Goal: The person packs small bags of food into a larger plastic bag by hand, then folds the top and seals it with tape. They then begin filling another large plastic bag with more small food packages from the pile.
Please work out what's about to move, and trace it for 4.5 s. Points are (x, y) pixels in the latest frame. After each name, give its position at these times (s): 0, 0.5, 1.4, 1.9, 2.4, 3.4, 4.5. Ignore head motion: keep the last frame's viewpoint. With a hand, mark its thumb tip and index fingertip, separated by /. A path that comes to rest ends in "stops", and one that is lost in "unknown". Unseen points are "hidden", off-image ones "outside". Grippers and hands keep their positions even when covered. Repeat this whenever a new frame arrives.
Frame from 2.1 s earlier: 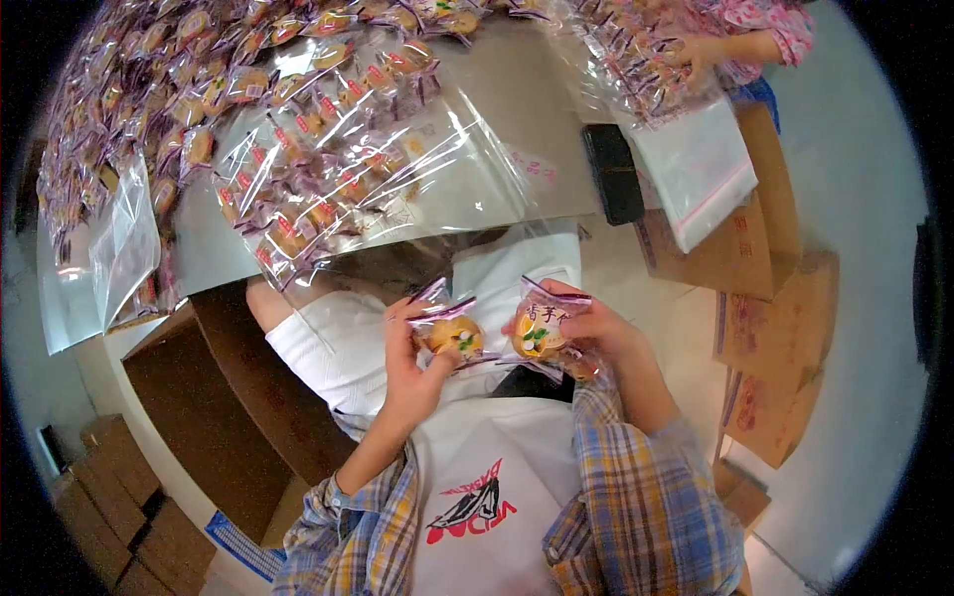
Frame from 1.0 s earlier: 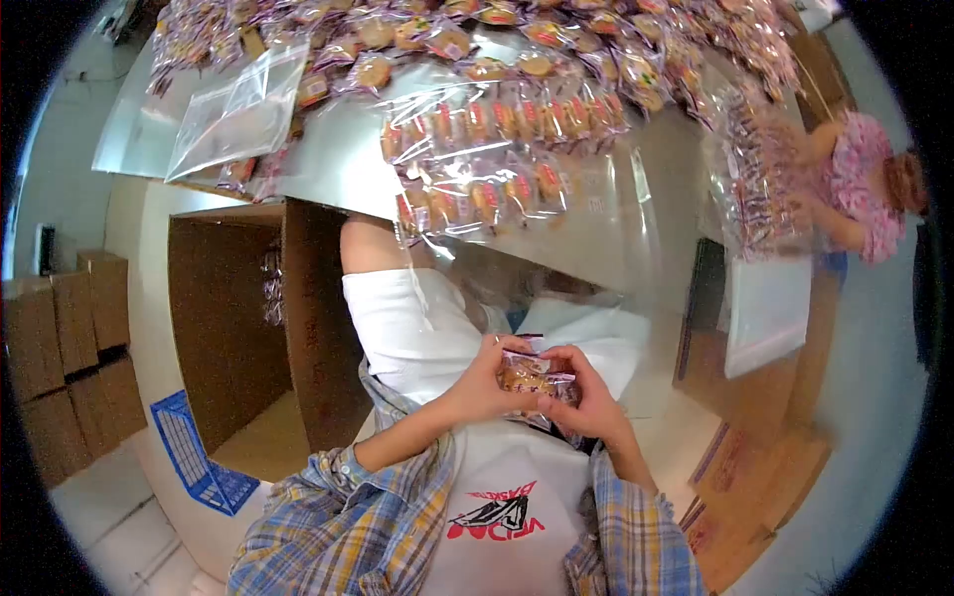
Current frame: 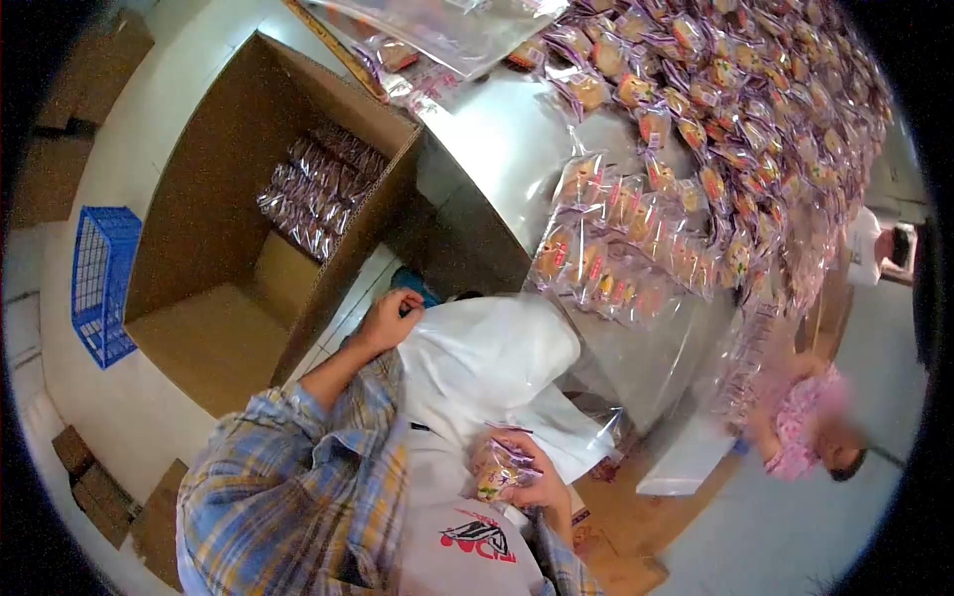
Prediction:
bunch of wrapped pastries: (504, 468) (523, 485) (514, 446) hidden hidden (521, 468) (585, 523)
pastry in purple-edged wrapper: hidden hidden hidden hidden hidden (433, 271) (529, 491)
left hand: (421, 309)/(417, 301) (360, 261)/(352, 248) (394, 270)/(389, 262) (425, 256)/(420, 251) (431, 249)/(427, 241) (413, 268)/(416, 246) (519, 471)/(527, 423)
right hand: (497, 496)/(498, 439) (532, 510)/(524, 454) (528, 483)/(521, 447) (533, 436)/(521, 416) (561, 398)/(540, 382) (528, 479)/(514, 428) (648, 539)/(605, 499)

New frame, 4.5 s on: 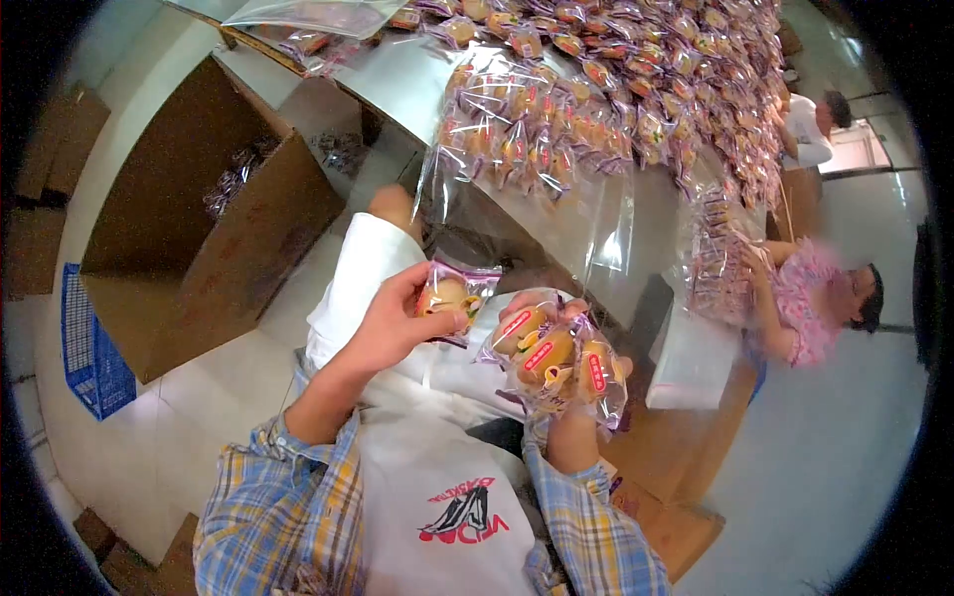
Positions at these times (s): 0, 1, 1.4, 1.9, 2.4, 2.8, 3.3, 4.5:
bunch of wrapped pastries: (552, 358) (483, 349) (424, 415) (414, 291) (421, 230) (456, 329) (444, 370) (443, 401)
pastry in purple-edged wrapper: (452, 297) (433, 307) (371, 368) (370, 294) (370, 235) (410, 323) (408, 362) (423, 370)
left hand: (458, 319)/(457, 273) (463, 322)/(457, 293) (373, 414)/(426, 357) (383, 339)/(410, 287) (389, 243)/(418, 213) (433, 336)/(438, 310) (425, 422)/(422, 345) (461, 451)/(429, 335)
right hand: (646, 368)/(558, 312) (517, 372)/(495, 309) (462, 447)/(440, 384) (427, 320)/(428, 248) (452, 231)/(439, 163) (457, 376)/(456, 273) (469, 405)/(447, 330) (452, 443)/(452, 374)

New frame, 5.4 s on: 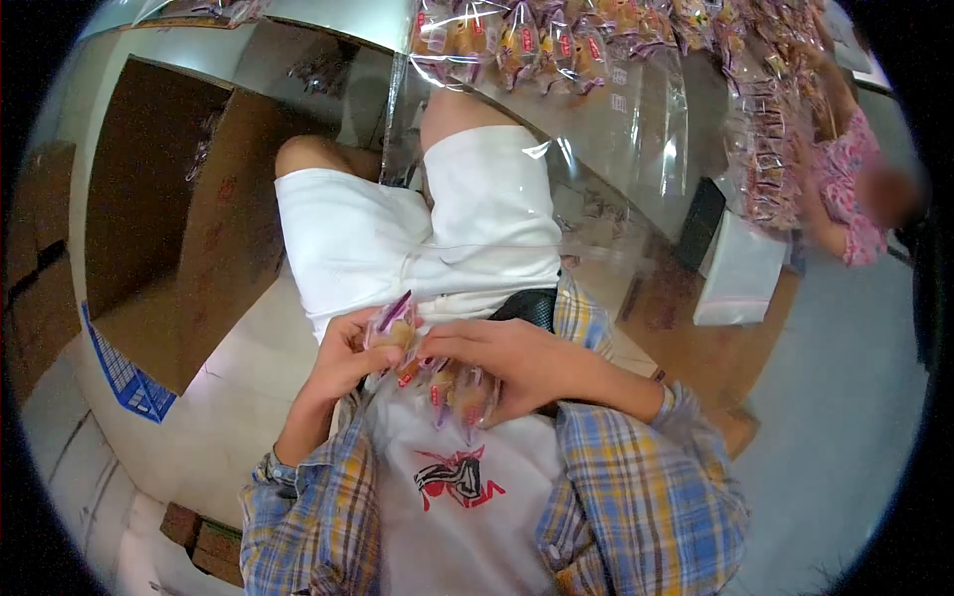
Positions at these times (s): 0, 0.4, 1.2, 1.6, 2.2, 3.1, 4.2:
bunch of wrapped pastries: (447, 387) (441, 374) (462, 339) (460, 333) (464, 334) (469, 335) (488, 354)
pastry in purple-edged wrapper: (394, 331) (406, 318) (432, 291) (430, 290) (431, 287) (432, 292) (435, 314)
pastry in purple-edged wrapper: (471, 399) (459, 382) (540, 351) (518, 351) (524, 399) (524, 343) (538, 339)
left hand: (398, 351)/(404, 312) (414, 348)/(395, 275) (456, 364)/(459, 298) (452, 359)/(451, 291) (453, 359)/(449, 294) (464, 361)/(448, 295) (448, 371)/(445, 276)
right hand: (485, 418)/(425, 349) (467, 409)/(424, 319) (574, 336)/(531, 256) (515, 380)/(517, 325) (541, 422)/(527, 366) (513, 366)/(520, 318) (504, 380)/(505, 305)

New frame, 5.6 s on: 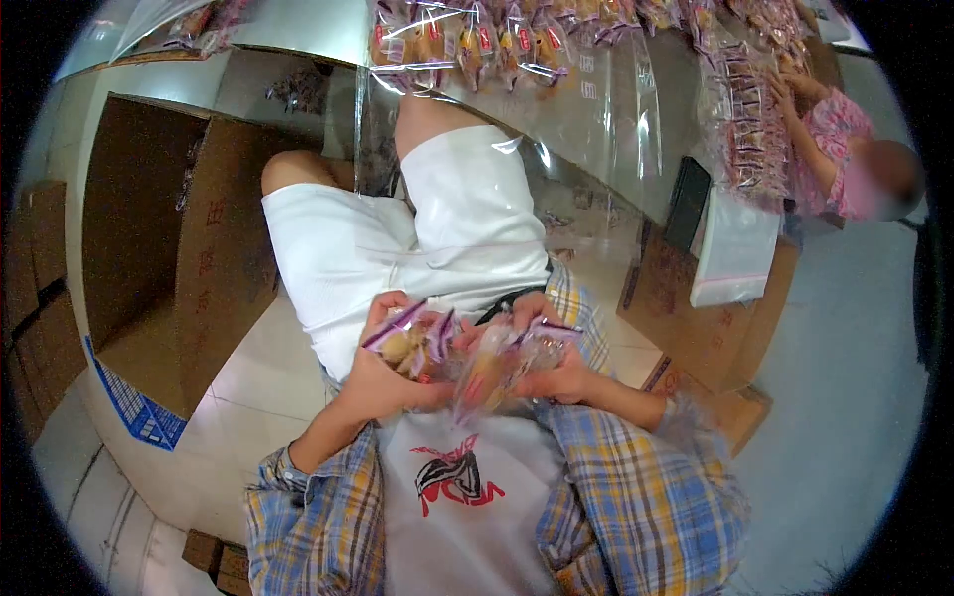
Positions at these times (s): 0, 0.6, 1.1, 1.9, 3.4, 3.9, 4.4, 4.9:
bunch of wrapped pastries: (474, 365) (436, 374) (423, 354) (503, 212) (496, 332) (496, 247) (514, 191) (570, 198)
pastry in purple-edged wrapper: (398, 341) (362, 355) (350, 349) (447, 156) hidden (454, 228) (469, 134) (508, 127)
pastry in purple-edged wrapper: (543, 349) (515, 360) (502, 336) (600, 233) (555, 317) (592, 270) (590, 181) (597, 98)
pastry in purple-edged wrapper: hidden hidden hidden (527, 239) hidden hidden (538, 215) (598, 227)
large clear bag of pastries: (499, 77) (499, 77) (499, 77) (499, 77) (499, 77) (499, 77) (499, 77) (498, 54)
left hand: (453, 394)/(413, 305) (427, 417)/(373, 319) (429, 394)/(359, 309) (505, 253)/(494, 115) (490, 345)/(514, 305) (514, 298)/(484, 189) (508, 214)/(504, 89) (569, 241)/(549, 82)
right hand: (512, 394)/(512, 323) (487, 392)/(482, 323) (469, 416)/(496, 296) (566, 259)/(588, 180) (559, 294)/(523, 277) (599, 254)/(572, 214) (551, 189)/(587, 122) (571, 73)/(612, 66)

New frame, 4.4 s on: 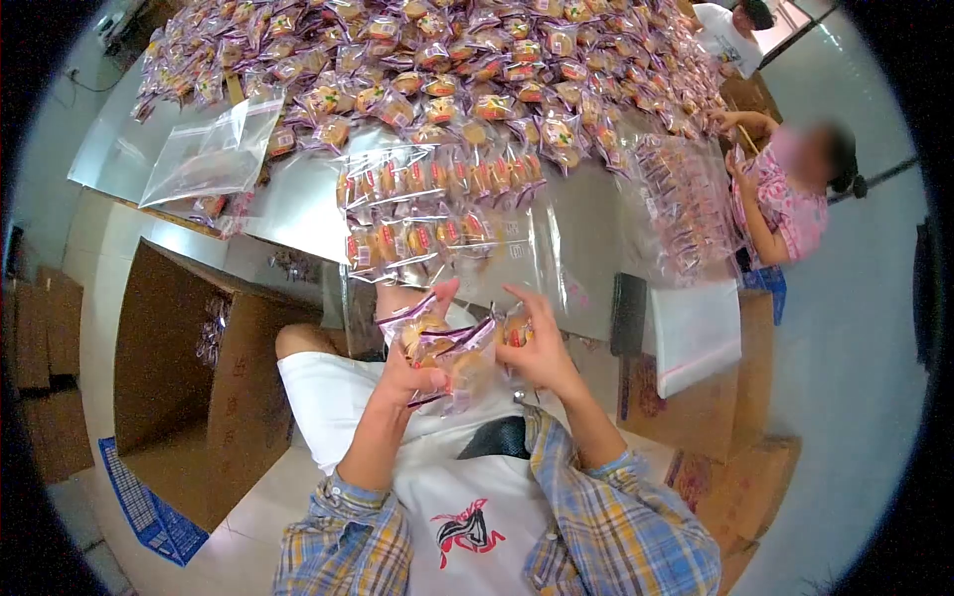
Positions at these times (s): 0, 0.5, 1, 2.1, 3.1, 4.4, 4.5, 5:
bunch of wrapped pastries: (452, 359) (475, 365) (478, 369) (478, 366) (485, 363) (473, 358) stops
pastry in purple-edged wrapper: (417, 326) (431, 329) (435, 333) (435, 334) (437, 339) (427, 337) stops
pastry in purple-edged wrapper: (517, 332) (518, 261) (519, 258) (511, 265) (511, 222) (515, 228) stops
pastry in purple-edged wrapper: (470, 372) (496, 378) (503, 384) (500, 379) (507, 373) (495, 365) stops
left hand: (444, 378)/(440, 284) (466, 394)/(462, 281) (473, 397)/(460, 292) (473, 388)/(456, 289) (480, 385)/(459, 292) (470, 376)/(450, 294) stops
right hand: (488, 345)/(509, 287) (493, 249)/(528, 228) (488, 247)/(532, 236) (477, 282)/(517, 253) (468, 255)/(490, 216) (485, 268)/(507, 222) (479, 288)/(497, 250) (461, 267)/(476, 242)

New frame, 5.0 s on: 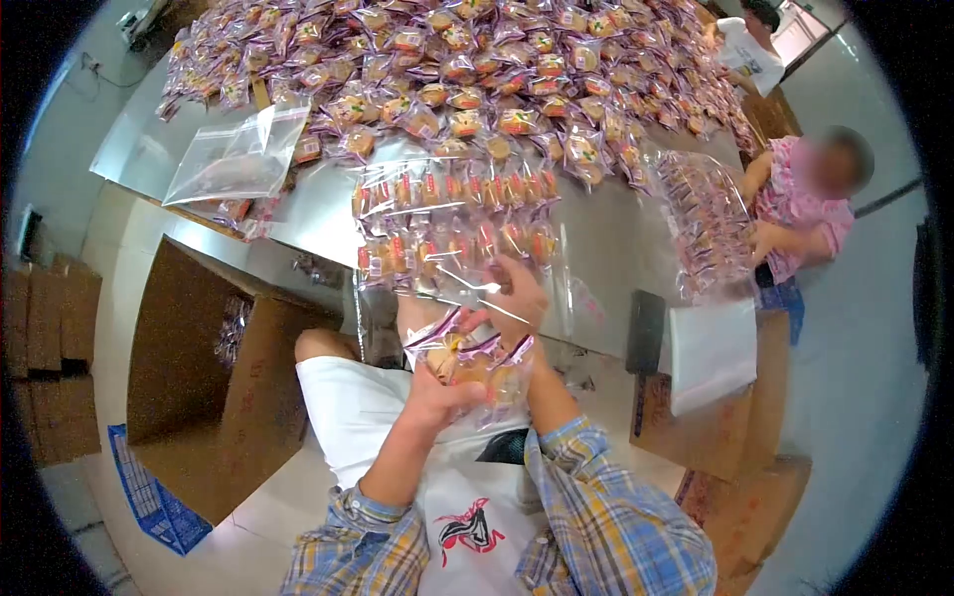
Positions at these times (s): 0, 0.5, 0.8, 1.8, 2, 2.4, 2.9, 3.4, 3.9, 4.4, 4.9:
bunch of wrapped pastries: (487, 372) (484, 379) (488, 375) (487, 365) (491, 365) (472, 358) (487, 344) (498, 335) stops
pastry in purple-edged wrapper: (441, 350) (440, 354) (444, 353) (446, 353) (449, 353) (440, 350) (455, 334) (471, 328) (472, 333) stops
pastry in purple-edged wrapper: (507, 381) (507, 386) (511, 382) (512, 369) (516, 366) (524, 344) (538, 276) (538, 256) (530, 260) (541, 260) (551, 261)
left hand: (482, 392)/(465, 310) (481, 393)/(463, 312) (484, 393)/(465, 312) (497, 384)/(462, 317) (498, 381)/(462, 317) (495, 374)/(461, 312) (515, 356)/(478, 296) (527, 352)/(488, 295) (526, 352)/(491, 299) (530, 357)/(485, 296) (530, 358)/(480, 297)
right hand: (482, 281)/(498, 257) (506, 298)/(525, 270) (530, 266)/(539, 231) (506, 397)/(522, 327) (504, 405)/(520, 333) (519, 361)/(537, 316) (531, 307)/(556, 257) (519, 281)/(547, 251) (510, 283)/(547, 248) (525, 276)/(558, 247) (533, 279)/(564, 258)

